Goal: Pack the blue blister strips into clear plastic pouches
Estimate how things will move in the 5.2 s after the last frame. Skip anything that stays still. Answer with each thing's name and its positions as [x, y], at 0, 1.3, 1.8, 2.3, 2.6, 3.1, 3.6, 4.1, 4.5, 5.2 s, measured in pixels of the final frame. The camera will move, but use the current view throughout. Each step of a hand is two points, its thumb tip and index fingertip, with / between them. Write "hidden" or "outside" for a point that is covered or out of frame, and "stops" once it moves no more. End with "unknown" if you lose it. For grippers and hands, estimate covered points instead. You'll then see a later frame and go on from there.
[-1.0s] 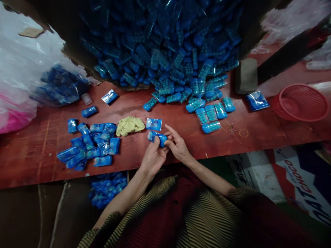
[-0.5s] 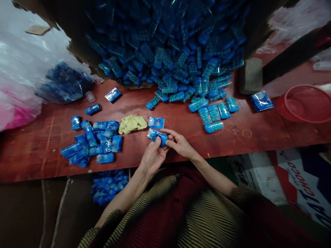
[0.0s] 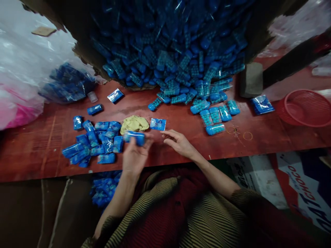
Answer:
blue blister pack in printed pouch: [134, 138] [97, 118] stops
blue printed plastic pouch: [158, 124] [157, 127] [158, 128] [161, 125] [161, 125] [158, 127] [154, 131] [157, 140] [156, 140] [154, 141]
left hand: [130, 136]/[138, 134] [158, 132]/[155, 129] [156, 132]/[153, 130] [134, 127]/[129, 118] [141, 123]/[138, 118] [151, 136]/[148, 130] [157, 137]/[154, 135] [161, 141]/[160, 137] [162, 138]/[159, 135] [159, 139]/[158, 138]
right hand: [164, 139]/[159, 132] [162, 127]/[161, 126] [163, 127]/[163, 128] [138, 127]/[135, 116] [144, 134]/[139, 128] [164, 126]/[162, 122] [162, 130]/[159, 128] [162, 136]/[163, 137] [162, 135]/[164, 140] [158, 135]/[162, 139]

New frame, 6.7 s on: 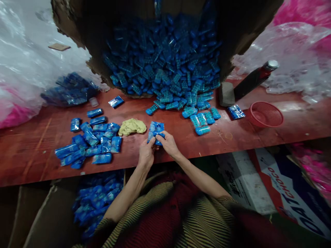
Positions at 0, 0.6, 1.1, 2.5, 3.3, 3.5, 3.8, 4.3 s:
blue blister pack: [203, 130] [193, 132] [182, 128] [168, 139] [168, 139] [167, 139] [168, 139] [165, 140]
left hand: [157, 137]/[156, 139] [154, 139]/[154, 143] [153, 139]/[154, 144] [151, 139]/[153, 143] [150, 138]/[154, 140] [150, 138]/[153, 140] [150, 136]/[148, 140] [153, 136]/[151, 139]
right hand: [156, 135]/[159, 140] [190, 133]/[191, 127] [168, 136]/[166, 129] [170, 137]/[166, 132] [170, 137]/[166, 135] [170, 137]/[166, 135] [170, 136]/[166, 134] [167, 137]/[164, 135]

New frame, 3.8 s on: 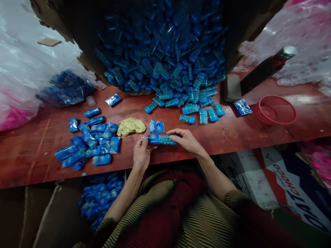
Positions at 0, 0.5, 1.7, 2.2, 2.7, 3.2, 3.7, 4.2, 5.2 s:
blue printed plastic pouch: [153, 139] [156, 140] [156, 141] [158, 142] [158, 141] [157, 140] [154, 145] [141, 148] hidden
blue blister pack: [167, 140] [164, 141] [158, 143] [159, 143] [159, 141] [158, 140] [155, 145] [141, 150] hidden
left hand: [148, 137]/[147, 141] [151, 137]/[150, 140] [158, 143]/[162, 138] [161, 144]/[164, 141] [161, 141]/[164, 140] [160, 139]/[163, 139] [164, 151]/[165, 146] [139, 152]/[142, 149] [153, 133]/[152, 135]
right hand: [170, 137]/[165, 135] [166, 137]/[163, 135] [162, 153]/[153, 132] [163, 151]/[155, 135] [164, 145]/[157, 132] [165, 139]/[157, 134] [158, 150]/[149, 140] [145, 148]/[139, 140] [160, 126]/[161, 127]

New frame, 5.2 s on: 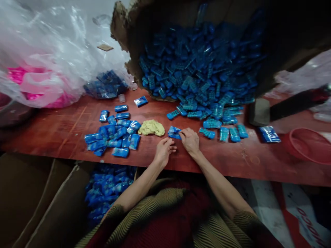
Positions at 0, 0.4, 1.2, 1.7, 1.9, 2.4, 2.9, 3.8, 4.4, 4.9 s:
blue printed plastic pouch: [174, 133] [170, 136] [173, 137] [172, 141] [173, 141] [176, 142] [175, 144] [171, 140] stops
blue blister pack: [207, 133] [207, 133] [207, 133] [207, 133] [207, 133] [207, 133] [201, 134] [192, 145] [189, 143] [182, 146]
left hand: [173, 137]/[171, 140] [174, 138]/[171, 137] [179, 137]/[176, 136] [177, 140]/[174, 139] [178, 139]/[175, 140] [175, 140]/[173, 144] [174, 141]/[172, 146] [167, 139]/[167, 143] stops
right hand: [179, 132]/[180, 134] [177, 136]/[176, 137] [178, 135]/[180, 141] [176, 139]/[177, 141] [177, 137]/[178, 143] [189, 134]/[188, 138] [198, 137]/[198, 133] [192, 141]/[189, 133] [184, 147]/[184, 136] [180, 150]/[177, 140]

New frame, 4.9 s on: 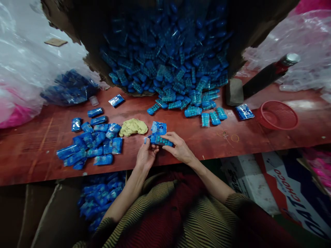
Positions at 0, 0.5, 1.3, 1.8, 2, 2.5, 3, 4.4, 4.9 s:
blue printed plastic pouch: [152, 139] [153, 141] [151, 140] [154, 141] [158, 142] [161, 143] [159, 143] hidden hidden
left hand: [149, 136]/[152, 142] [150, 136]/[151, 140] [155, 138]/[155, 137] [159, 143]/[161, 138] [162, 145]/[165, 140] [166, 147]/[170, 145] [165, 144]/[168, 142] [149, 135]/[149, 135] [135, 124]/[136, 120]
right hand: [163, 146]/[158, 137] [162, 148]/[158, 138] [160, 148]/[155, 137] [163, 155]/[160, 127] [164, 158]/[158, 130] [165, 158]/[157, 134] [164, 151]/[159, 139] [160, 131]/[160, 130] [135, 127]/[131, 125]

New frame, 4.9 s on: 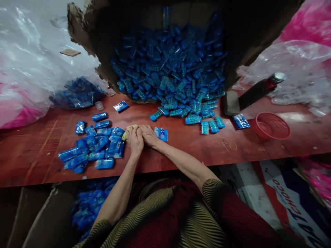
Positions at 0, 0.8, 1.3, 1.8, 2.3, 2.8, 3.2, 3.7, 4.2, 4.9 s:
blue printed plastic pouch: [161, 134] [158, 136] [157, 140] [157, 140] [159, 138] [157, 140] [156, 139] [158, 139] [160, 142] [160, 141]
blue blister pack: [156, 115] [156, 115] [156, 115] [156, 115] [156, 115] [154, 117] [161, 116] [175, 129] [175, 129] [174, 136]
left hand: [139, 129]/[139, 125] [160, 141]/[157, 139] [159, 140]/[159, 141] [160, 138]/[159, 138] [162, 137]/[162, 139] [154, 138]/[155, 143] [153, 141]/[155, 143] [156, 138]/[157, 143] [161, 142]/[160, 146] [157, 142]/[157, 145]
right hand: [138, 132]/[134, 130] [164, 139]/[162, 136] [161, 137]/[162, 142] [161, 137]/[162, 139] [163, 131]/[165, 138] [158, 116]/[156, 116] [165, 117]/[162, 115] [165, 138]/[158, 126] [167, 143]/[158, 134] [176, 131]/[174, 125]

